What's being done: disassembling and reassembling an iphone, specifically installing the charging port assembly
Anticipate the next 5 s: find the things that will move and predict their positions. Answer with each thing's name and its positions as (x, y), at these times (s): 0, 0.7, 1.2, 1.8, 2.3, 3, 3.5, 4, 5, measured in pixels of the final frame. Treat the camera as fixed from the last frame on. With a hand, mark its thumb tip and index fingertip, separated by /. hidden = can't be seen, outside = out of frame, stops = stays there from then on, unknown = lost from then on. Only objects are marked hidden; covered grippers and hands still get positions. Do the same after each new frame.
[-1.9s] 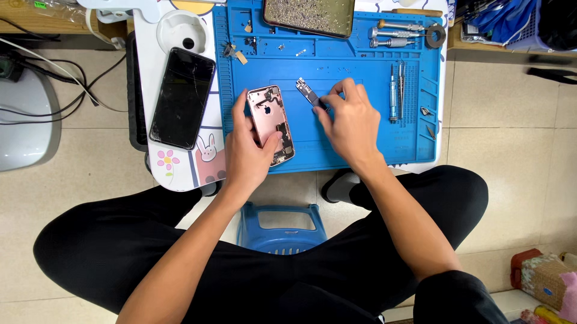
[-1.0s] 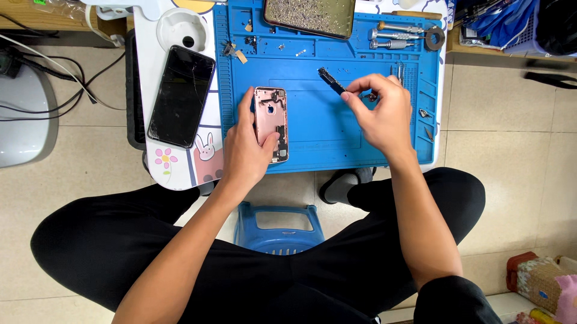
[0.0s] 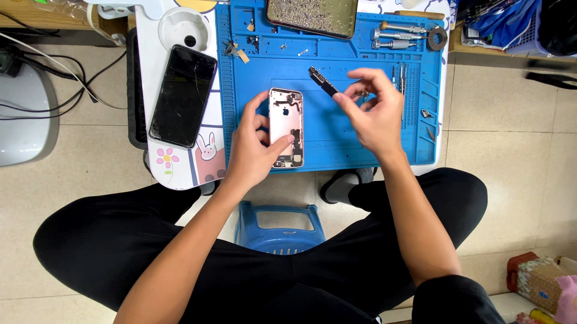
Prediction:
rose gold iPhone rear housing: (286, 128) (295, 135) stops
narrow black phone logic board: (330, 89) (319, 129) (326, 124) (328, 123) (329, 111) (319, 118) (308, 125) (307, 129) (305, 131)
left hand: (290, 140)/(264, 93) (294, 147)/(289, 116) (293, 140)/(283, 116) (289, 120)/(288, 115) (289, 122)/(294, 114) (292, 118)/(294, 114) (290, 116)/(289, 109) (288, 120)/(287, 118) (289, 155)/(291, 150)
right hand: (335, 94)/(347, 77) (323, 109)/(320, 106) (331, 101)/(322, 100) (331, 100)/(323, 99) (335, 90)/(327, 87) (323, 96)/(315, 95) (309, 99)/(302, 99) (307, 106)/(300, 106) (303, 112)/(297, 111)

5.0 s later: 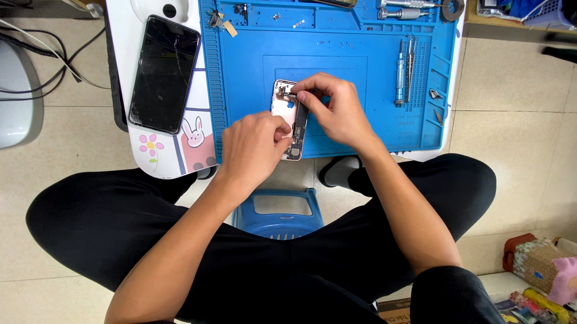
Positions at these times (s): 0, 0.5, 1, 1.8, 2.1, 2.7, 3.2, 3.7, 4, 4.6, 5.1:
narrow black phone logic board: (301, 113) (303, 114) (300, 114) (300, 112) (300, 111) (300, 111) (321, 111) (311, 88) (326, 80) (312, 120) (299, 119)
left hand: (284, 140)/(286, 134) (288, 141)/(287, 132) (288, 137)/(289, 134) (289, 138)/(289, 130) (287, 139)/(289, 127) (287, 138)/(288, 117) (288, 143)/(287, 115) (289, 103)/(287, 58) (291, 109)/(295, 77) (287, 148)/(288, 135) (282, 142)/(282, 132)
right hand: (299, 92)/(293, 90) (303, 91)/(297, 90) (302, 97)/(300, 92) (301, 105)/(302, 90) (298, 110)/(302, 89) (297, 129)/(300, 92) (331, 114)/(337, 105) (321, 103)/(328, 121) (336, 95)/(343, 115) (320, 108)/(319, 91) (304, 108)/(301, 93)

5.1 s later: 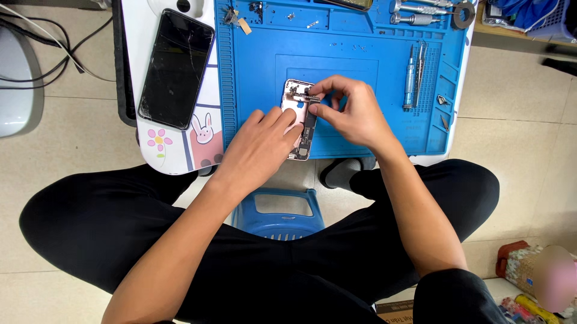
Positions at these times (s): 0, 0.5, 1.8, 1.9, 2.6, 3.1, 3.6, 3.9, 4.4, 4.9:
left hand: (291, 142)/(292, 131) (295, 149)/(293, 128) (305, 134)/(298, 127) (305, 136)/(297, 125) (305, 136)/(297, 127) (306, 138)/(298, 127) (306, 138)/(298, 127) (307, 138)/(298, 126) (302, 140)/(300, 129) (301, 137)/(299, 127)
right hand: (315, 108)/(312, 93) (308, 103)/(306, 89) (312, 99)/(310, 89) (311, 104)/(311, 90) (308, 107)/(313, 91) (312, 103)/(308, 90) (314, 105)/(315, 87) (312, 104)/(314, 92) (314, 120)/(319, 98) (311, 133)/(322, 95)

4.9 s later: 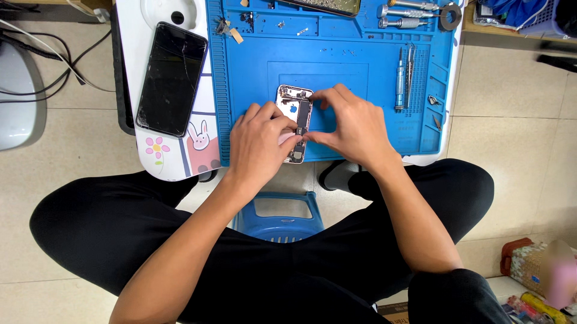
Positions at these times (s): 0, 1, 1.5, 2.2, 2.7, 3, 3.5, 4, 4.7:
left hand: (295, 141)/(293, 130) (295, 142)/(296, 123) (294, 143)/(296, 123) (295, 144)/(300, 125) (298, 142)/(301, 116) (299, 142)/(300, 119) (302, 141)/(301, 113) (303, 140)/(302, 113) (297, 142)/(298, 117)
right hand: (304, 136)/(313, 99) (306, 136)/(309, 101) (303, 131)/(309, 102) (306, 127)/(310, 104) (307, 124)/(310, 102) (305, 123)/(306, 105) (305, 121)/(303, 110) (309, 114)/(305, 106) (317, 126)/(317, 132)

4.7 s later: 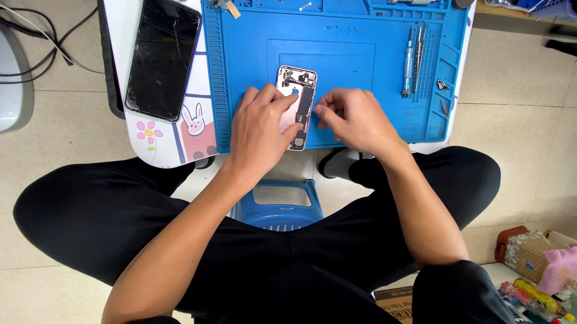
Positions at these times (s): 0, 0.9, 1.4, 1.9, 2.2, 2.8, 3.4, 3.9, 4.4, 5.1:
rose gold iPhone rear housing: (293, 107) (321, 61) (321, 66) (318, 65) (313, 68) (318, 60) (313, 67) (316, 72) (314, 74) (316, 79)
narrow black phone logic board: (306, 101) (341, 66) (343, 72) (341, 75) (337, 79) (339, 71) (335, 79) (340, 84) (338, 86) (338, 90)
left hand: (297, 127)/(298, 100) (320, 109)/(293, 53) (314, 96)/(308, 84) (313, 99)/(303, 99) (312, 92)/(304, 91) (315, 90)/(309, 74) (306, 93)/(303, 76) (315, 93)/(305, 79) (316, 92)/(307, 85) (315, 96)/(310, 86)
right hand: (319, 110)/(318, 116) (329, 81)/(322, 58) (329, 82)/(323, 78) (329, 84)/(323, 81) (323, 87)/(321, 88) (341, 70)/(358, 63) (338, 81)/(398, 42) (327, 89)/(335, 84) (327, 86)/(330, 79) (325, 85)/(327, 82)

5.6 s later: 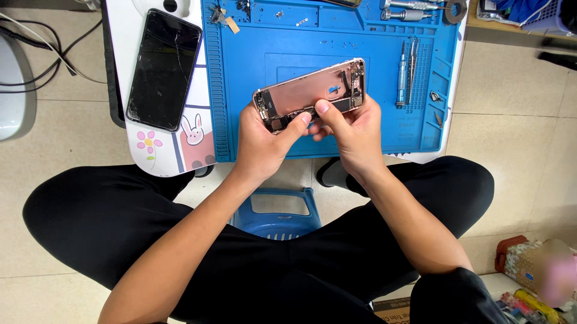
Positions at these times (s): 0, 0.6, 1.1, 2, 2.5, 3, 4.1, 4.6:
rose gold iPhone rear housing: (309, 95) (306, 94) (306, 94) (301, 92) (302, 93) (292, 84) (294, 83) (290, 77)
narrow black phone logic board: (331, 106) (330, 106) (329, 106) (325, 104) (326, 104) (314, 95) (328, 114) (351, 92)
left hand: (309, 111)/(300, 101) (310, 112)/(304, 105) (309, 109)/(303, 104) (312, 110)/(301, 98) (312, 113)/(301, 99) (304, 104)/(293, 92) (305, 113)/(283, 85) (297, 100)/(288, 88)
right hand: (317, 102)/(322, 100) (315, 103)/(322, 100) (316, 101)/(321, 102) (326, 98)/(323, 95) (323, 100)/(321, 99) (326, 90)/(374, 54) (341, 110)/(335, 126) (360, 81)/(355, 91)

